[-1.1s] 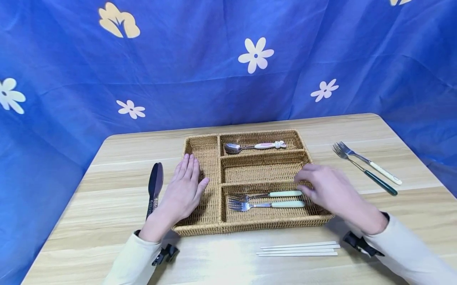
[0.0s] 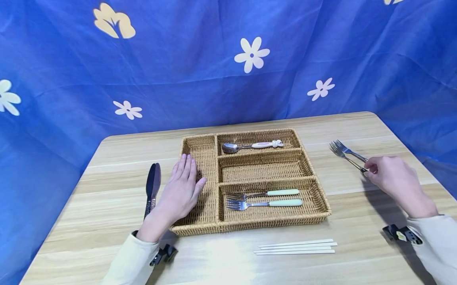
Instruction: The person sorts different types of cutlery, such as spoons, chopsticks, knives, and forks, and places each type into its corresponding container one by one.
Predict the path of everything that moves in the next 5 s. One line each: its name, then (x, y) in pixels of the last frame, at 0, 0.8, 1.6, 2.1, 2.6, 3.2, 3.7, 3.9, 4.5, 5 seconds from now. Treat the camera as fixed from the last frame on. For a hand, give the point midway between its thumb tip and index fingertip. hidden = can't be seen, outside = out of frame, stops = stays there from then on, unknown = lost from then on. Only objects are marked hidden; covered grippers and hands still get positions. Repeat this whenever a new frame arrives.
dark green-handled fork: (360, 168) (361, 168) (358, 170) (352, 171) (348, 163) (339, 157) (307, 175) (292, 186) (265, 207) (267, 210)
right hand: (356, 171) (360, 178) (359, 182) (356, 180) (356, 172) (348, 165) (318, 178) (303, 186) (278, 204) (275, 210)

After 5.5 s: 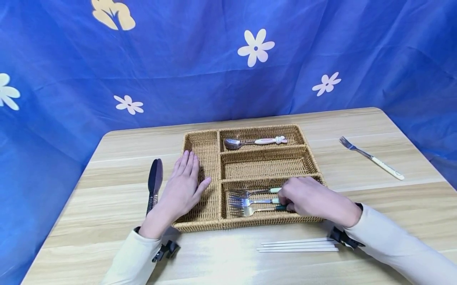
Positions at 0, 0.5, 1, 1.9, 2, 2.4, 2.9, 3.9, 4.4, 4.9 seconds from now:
white-handled fork: (372, 158) (372, 158) (372, 158) (372, 158) (372, 158) (372, 159) (372, 159) (369, 159) (362, 151) (348, 154)
right hand: (277, 211) (272, 206) (330, 160) (374, 168) (374, 169) (376, 171) (376, 171) (372, 169) (372, 159) (356, 159)

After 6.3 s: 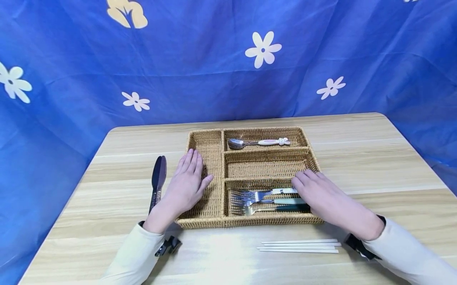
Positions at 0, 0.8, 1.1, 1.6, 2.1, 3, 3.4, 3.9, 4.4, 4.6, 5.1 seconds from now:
right hand: (295, 191) (280, 198) (279, 198) (282, 199) (279, 200) (277, 202) (272, 201) (288, 194) (302, 232) (303, 239) (311, 239)

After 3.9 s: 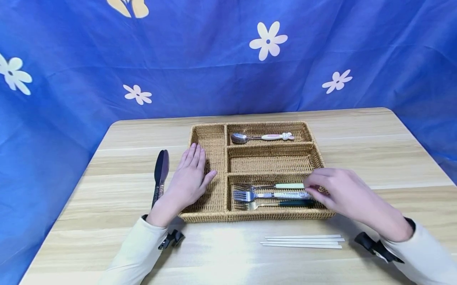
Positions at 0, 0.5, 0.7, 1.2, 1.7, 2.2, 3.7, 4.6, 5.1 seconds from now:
white chopstick: (303, 237) (303, 237) (303, 237) (302, 236) (303, 237) (303, 236) (303, 172) (274, 157) (274, 158)
right hand: (293, 190) (306, 228) (307, 236) (314, 235) (328, 237) (329, 233) (322, 175) (289, 156) (290, 152)

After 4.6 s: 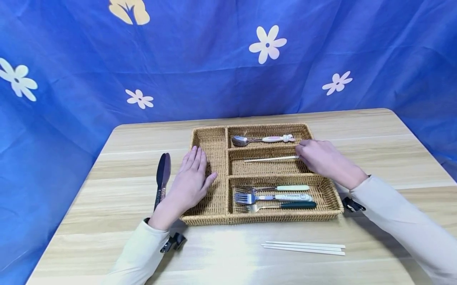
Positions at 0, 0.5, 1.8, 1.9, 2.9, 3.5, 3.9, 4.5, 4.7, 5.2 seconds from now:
white chopstick: (305, 245) (305, 245) (305, 245) (305, 245) (307, 240) (303, 239) (303, 240) (293, 217) (292, 212) (288, 196)
right hand: (290, 157) (291, 154) (316, 247) (316, 245) (325, 241) (319, 240) (321, 239) (318, 215) (323, 206) (322, 192)

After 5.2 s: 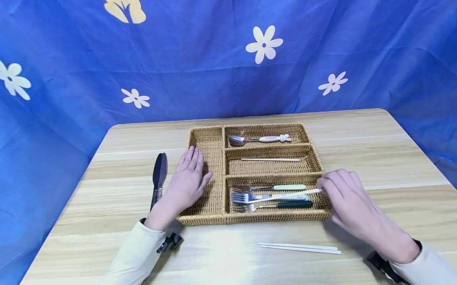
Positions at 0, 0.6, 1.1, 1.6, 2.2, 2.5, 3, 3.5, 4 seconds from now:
white chopstick: (285, 196) (286, 163) (276, 159) (271, 162) stops
right hand: (318, 191) (312, 164) (294, 158) (286, 161) (285, 162) (284, 162) (297, 157) (316, 193) (314, 244)

